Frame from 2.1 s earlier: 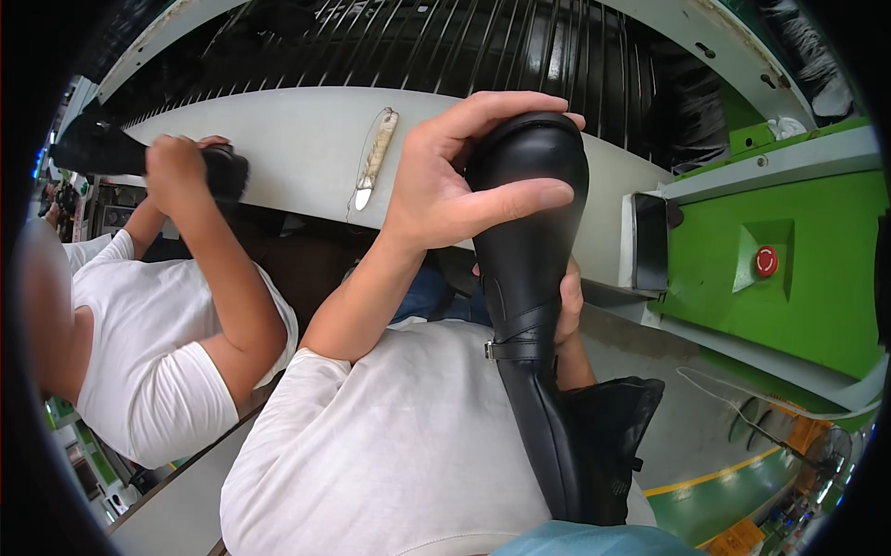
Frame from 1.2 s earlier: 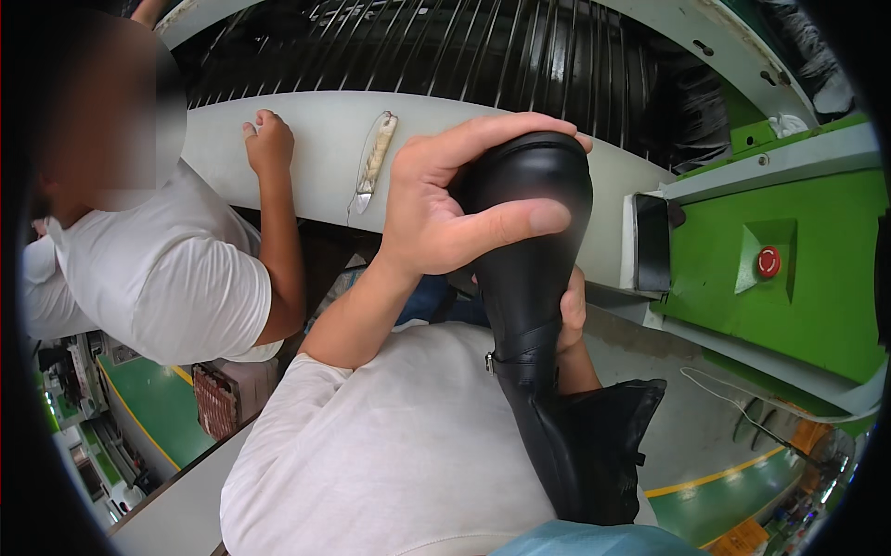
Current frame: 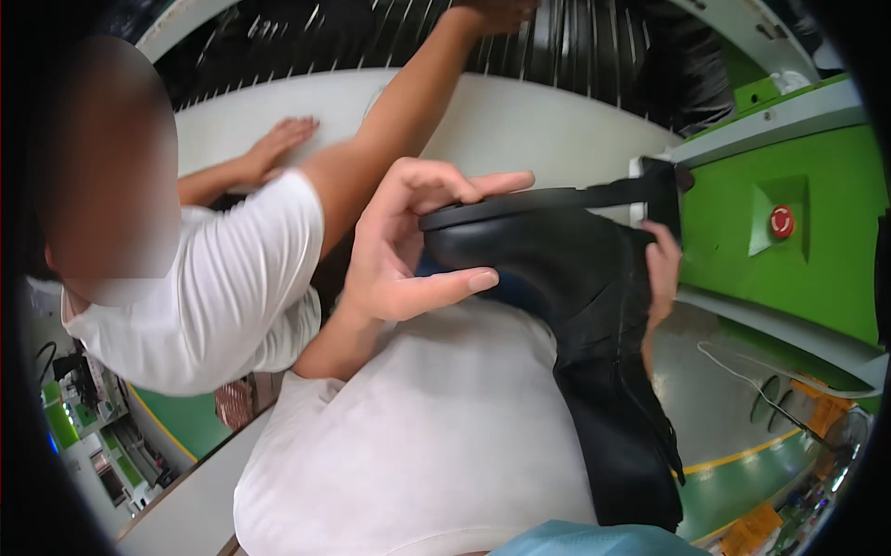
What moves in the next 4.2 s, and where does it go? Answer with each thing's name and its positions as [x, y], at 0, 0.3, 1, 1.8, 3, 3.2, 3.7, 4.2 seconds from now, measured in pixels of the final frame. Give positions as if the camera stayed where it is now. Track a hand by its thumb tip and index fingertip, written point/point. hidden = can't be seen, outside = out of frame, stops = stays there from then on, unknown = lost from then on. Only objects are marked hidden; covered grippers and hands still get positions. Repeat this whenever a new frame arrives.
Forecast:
black buckled leather boot: [592, 313] [576, 311] [597, 324] [548, 140] [515, 145] [517, 145] [533, 162] [529, 162]
left hand: [494, 286]/[485, 180] [494, 287]/[495, 221] [504, 308]/[505, 227] [439, 296]/[432, 234] [497, 257]/[489, 203] [495, 257]/[487, 208] [515, 251]/[510, 193] [506, 251]/[495, 202]
right hand: [636, 251]/[645, 224] [610, 259]/[617, 232] [627, 274]/[630, 237] [609, 189]/[595, 214] [511, 247]/[509, 218] [499, 248]/[502, 201] [533, 249]/[540, 218] [565, 183]/[571, 125]

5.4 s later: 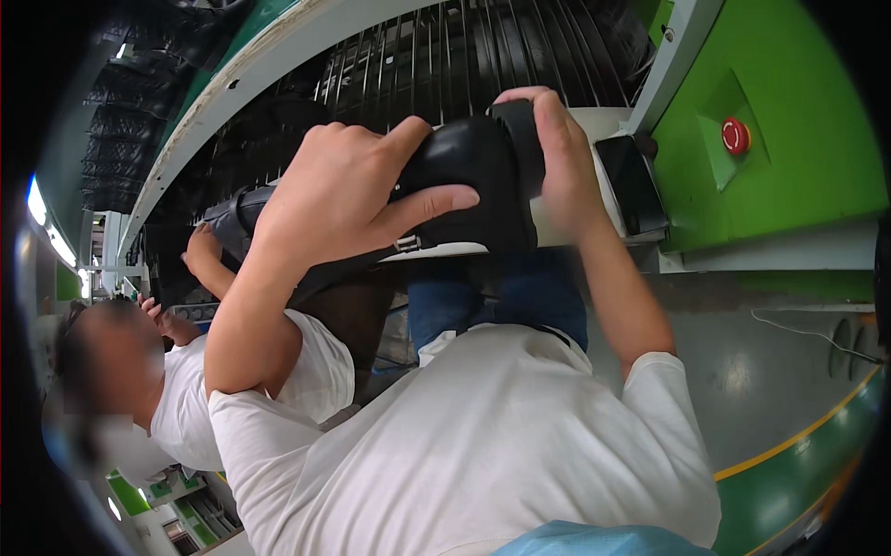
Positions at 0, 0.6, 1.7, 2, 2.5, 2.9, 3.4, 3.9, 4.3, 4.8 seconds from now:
black buckled leather boot: [411, 188] [439, 188] [449, 192] [468, 190] [468, 187] [460, 164] [456, 175] [457, 169] [476, 176] [469, 190]
left hand: [456, 201]/[407, 141] [474, 229]/[423, 164] [417, 264]/[427, 195] [470, 266]/[452, 216] [473, 267]/[461, 207] [492, 254]/[494, 186] [538, 259]/[535, 175] [538, 259]/[539, 191] [523, 245]/[495, 157] [451, 277]/[407, 240]
right hand: [545, 96]/[504, 103] [541, 125]/[507, 120] [534, 241]/[554, 163] [529, 247]/[539, 186] [532, 248]/[525, 235] [527, 253]/[532, 221] [566, 244]/[556, 212] [565, 249]/[551, 173] [499, 213]/[523, 91] [518, 262]/[499, 216]

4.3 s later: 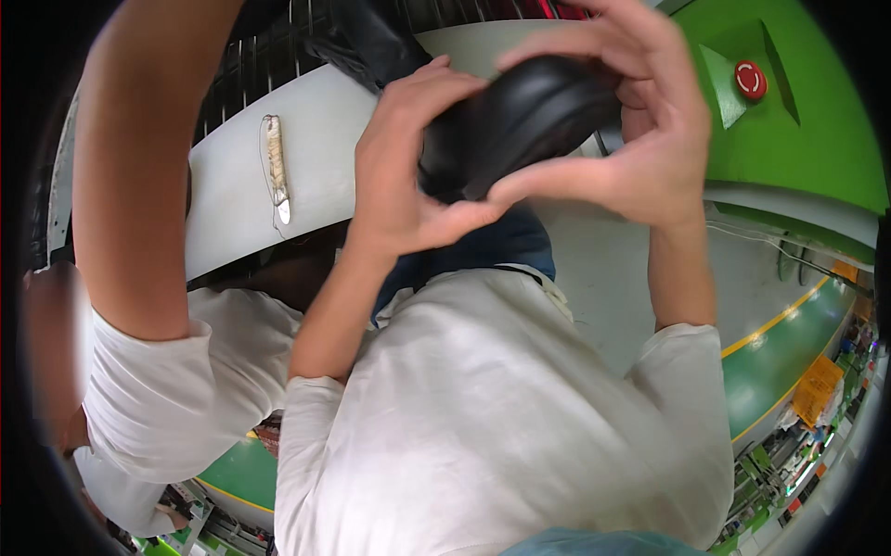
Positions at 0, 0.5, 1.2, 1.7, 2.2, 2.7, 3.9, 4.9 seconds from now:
black buckled leather boot: [452, 111] [416, 124] [439, 116] [441, 125] [437, 103] [507, 91] [540, 16] hidden
left hand: [511, 195]/[469, 82] [403, 234]/[342, 202] [452, 194]/[434, 160] [453, 192]/[432, 167] [451, 192]/[426, 170] [314, 274]/[305, 213] [192, 186]/[116, 92] [403, 146]/[389, 131]
right hand: [508, 168]/outside [489, 207]/[467, 157] [476, 186]/[470, 169] [480, 211]/[455, 111] [462, 102]/[482, 62] [510, 178]/[517, 106] [506, 109]/[484, 47] unknown

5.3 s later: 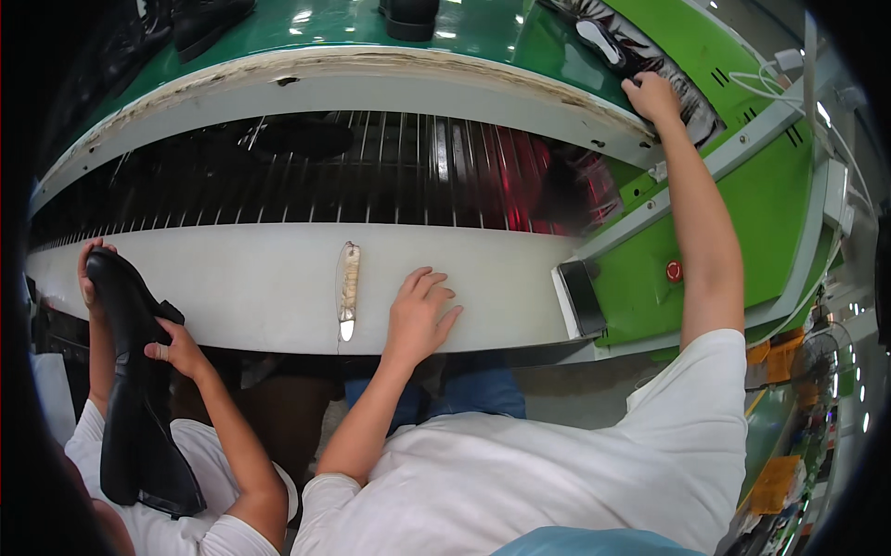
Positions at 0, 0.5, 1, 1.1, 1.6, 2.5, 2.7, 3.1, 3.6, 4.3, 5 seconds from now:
black buckled leather boot: [610, 46] [610, 46] [608, 49] [596, 46] [576, 21] [520, 318] [537, 329] [541, 348] [550, 356] [503, 378] [503, 377]
black rubber sole: hidden [425, 222] [426, 279] [421, 284] [424, 279] [434, 309] [434, 309] [394, 277] [443, 269] [451, 253] [449, 254]
left hand: [455, 308]/[449, 298] [409, 173]/[393, 151] [427, 248]/[407, 224] [425, 253]/[403, 226] [423, 224]/[403, 197] [530, 187]/[511, 150] [533, 204]/[519, 185] [397, 221]/[387, 215] [445, 206]/[447, 198] [485, 289]/[471, 234] [482, 284]/[471, 237]
right hand: [620, 83]/[636, 77] [564, 99]/[553, 82] [620, 36]/[644, 53] [603, 26]/[630, 50] [553, 5]/[590, 3] [523, 286]/[511, 255] [532, 251]/[479, 253] [528, 271]/[477, 285] [556, 281]/[488, 283] [512, 326]/[452, 323] [512, 323]/[451, 321]

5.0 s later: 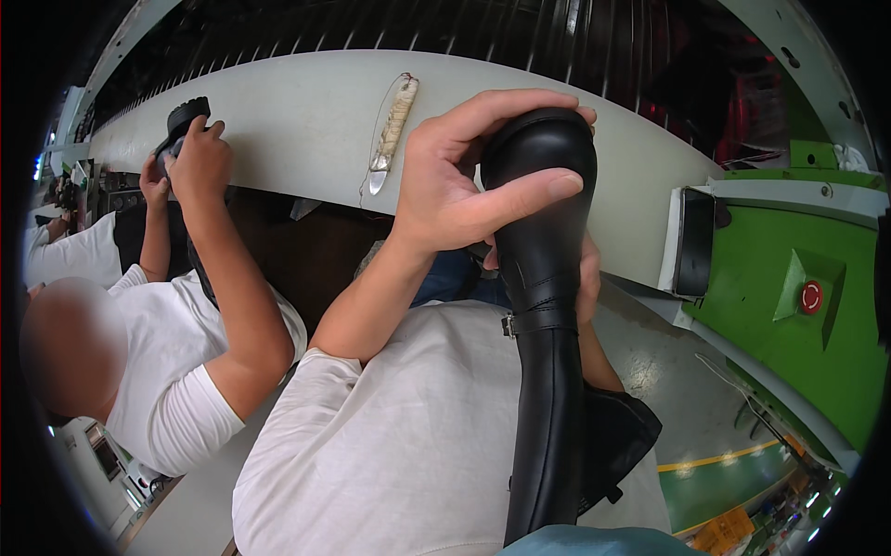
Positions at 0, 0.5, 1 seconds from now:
black buckled leather boot: [546, 320] [544, 322] [548, 339]
left hand: [563, 180]/[569, 100] [560, 184]/[565, 102] [574, 195]/[578, 108]
right hand: [593, 252]/[517, 208] [593, 257]/[515, 213] [609, 272]/[528, 207]

